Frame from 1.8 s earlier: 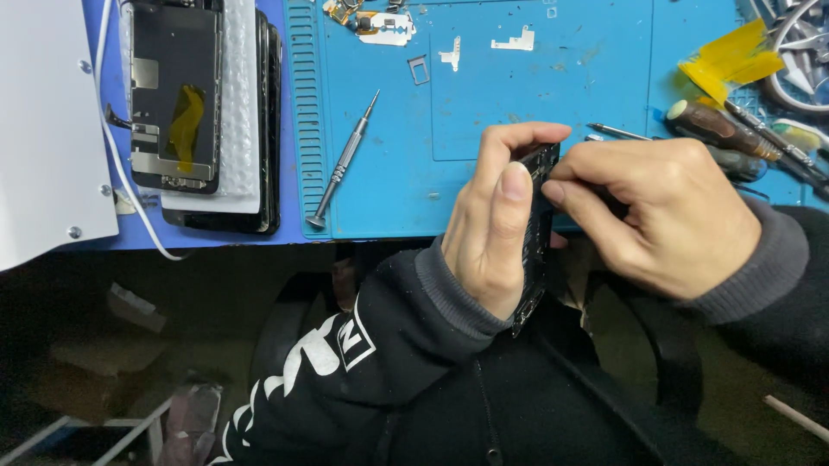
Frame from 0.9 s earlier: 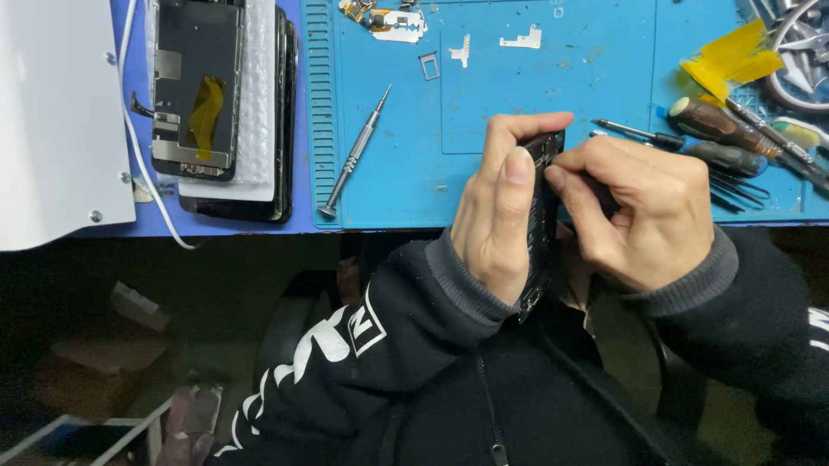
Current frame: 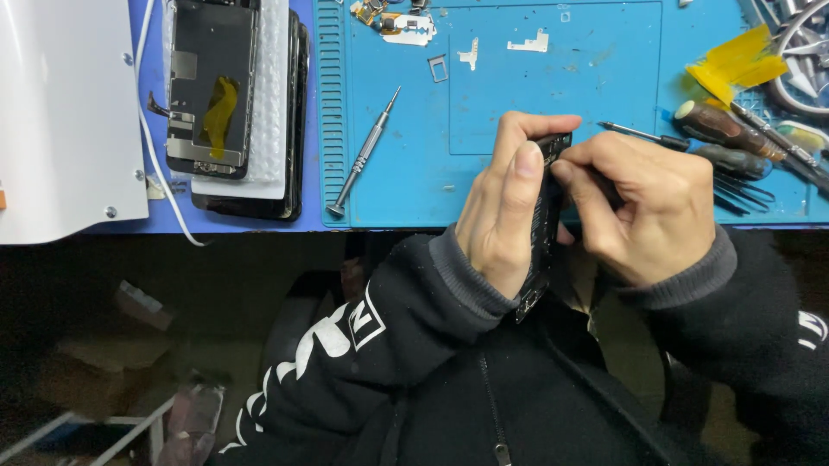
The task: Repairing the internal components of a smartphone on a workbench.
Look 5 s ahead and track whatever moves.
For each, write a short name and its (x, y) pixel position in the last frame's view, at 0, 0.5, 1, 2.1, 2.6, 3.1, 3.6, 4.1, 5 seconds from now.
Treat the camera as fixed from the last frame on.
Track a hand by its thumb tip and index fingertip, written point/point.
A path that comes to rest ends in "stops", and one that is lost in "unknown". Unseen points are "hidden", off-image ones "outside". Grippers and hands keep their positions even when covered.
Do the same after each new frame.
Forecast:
left hand: (522, 144)/(569, 125) (517, 151)/(567, 125) (519, 147)/(568, 124) (496, 154)/(548, 130) (510, 157)/(555, 134) (524, 157)/(558, 127) (545, 153)/(576, 128) (536, 153)/(574, 126) (528, 156)/(559, 130)
right hand: (566, 167)/(570, 162) (568, 179)/(571, 170) (579, 189)/(597, 170) (559, 183)/(563, 184) (562, 184)/(567, 180) (567, 185)/(565, 182) (575, 186)/(574, 174) (580, 191)/(590, 171) (566, 186)/(567, 184)

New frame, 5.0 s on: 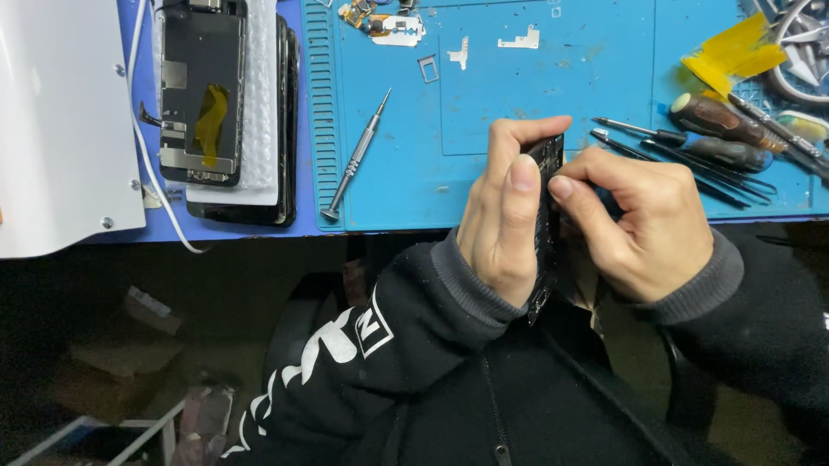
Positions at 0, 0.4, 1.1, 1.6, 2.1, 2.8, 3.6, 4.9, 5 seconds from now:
right hand: (560, 187)/(562, 185) (562, 182)/(567, 185) (564, 178)/(566, 179) (557, 189)/(562, 189) (564, 179)/(563, 176) (563, 194)/(571, 195) (564, 186)/(569, 187) (558, 195)/(566, 197) (558, 200)/(566, 205)

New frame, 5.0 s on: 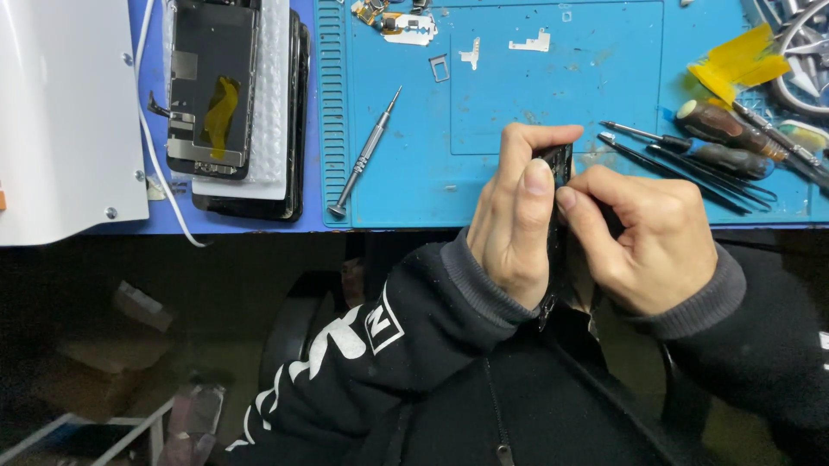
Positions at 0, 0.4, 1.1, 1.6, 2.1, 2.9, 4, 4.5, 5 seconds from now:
left hand: (531, 159)/(565, 138) (534, 159)/(567, 142) (538, 158)/(568, 141) (536, 162)/(567, 141) (536, 162)/(567, 142) (521, 169)/(564, 139) (512, 167)/(553, 141) (523, 171)/(563, 145) (519, 162)/(572, 139)
right hand: (565, 200)/(573, 205) (572, 191)/(573, 192) (571, 180)/(578, 181) (568, 198)/(575, 201) (567, 189)/(573, 188) (573, 199)/(573, 185) (561, 211)/(578, 213) (568, 194)/(577, 193) (569, 188)/(576, 181)

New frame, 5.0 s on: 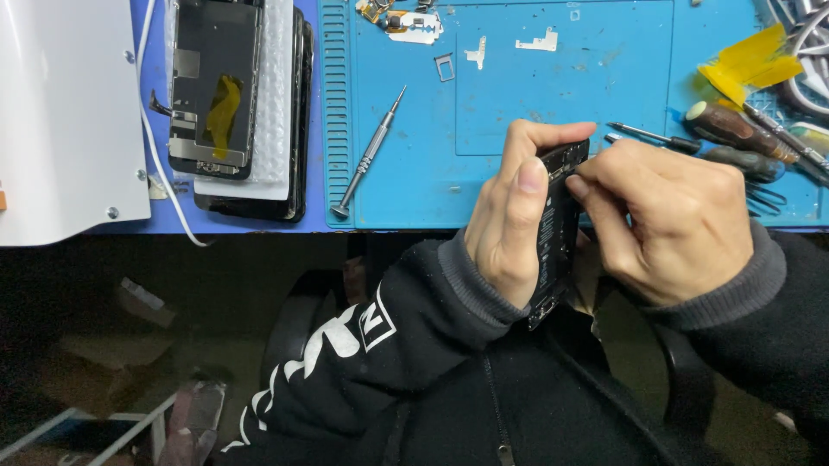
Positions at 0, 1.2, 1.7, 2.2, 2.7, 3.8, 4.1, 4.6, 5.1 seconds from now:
opened black smartphone body: (556, 232) (548, 237) (546, 240) (541, 242) (541, 246) (549, 246) (549, 245) (556, 242) (559, 239)
left hand: (528, 158)/(581, 135) (517, 146)/(579, 142) (522, 135)/(590, 149) (534, 128)/(606, 146) (544, 137)/(607, 154) (554, 149)/(610, 155) (551, 146)/(607, 153) (550, 148)/(597, 156) (537, 162)/(587, 151)
right hand: (578, 185)/(585, 178) (577, 188)/(587, 187) (592, 194)/(591, 191) (605, 199)/(591, 189) (609, 204)/(594, 192) (593, 204)/(615, 196) (591, 207)/(593, 205) (586, 210)/(597, 218) (587, 203)/(592, 201)

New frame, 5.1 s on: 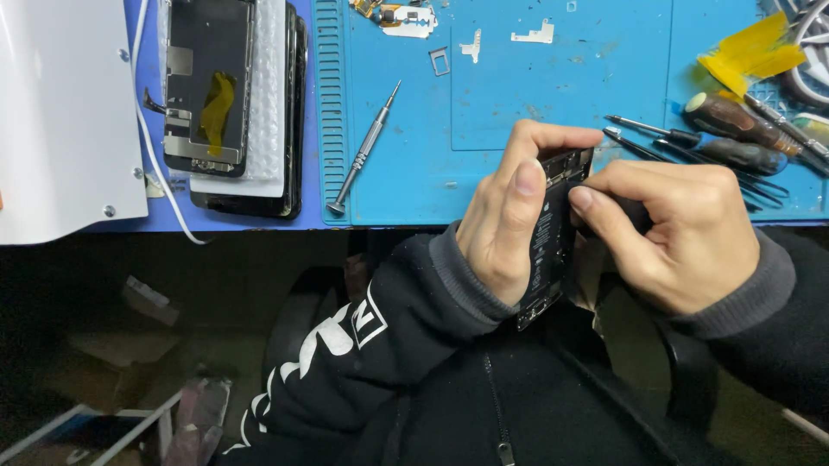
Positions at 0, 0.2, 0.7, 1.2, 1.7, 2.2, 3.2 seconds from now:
thin translucent plastic pry card: (568, 197) (567, 197) (566, 196) (569, 190) (572, 185) (575, 179) (580, 173)
left hand: (526, 160)/(579, 149) (528, 164)/(577, 148) (521, 167)/(565, 142) (523, 166)/(564, 143) (529, 168)/(571, 149) (511, 151)/(564, 137) (492, 123)/(568, 125)
right hand: (580, 201)/(586, 199) (578, 202)/(582, 201) (573, 215)/(594, 207) (575, 205)/(578, 202) (578, 198)/(576, 194) (608, 201)/(613, 176) (621, 168)/(632, 135)

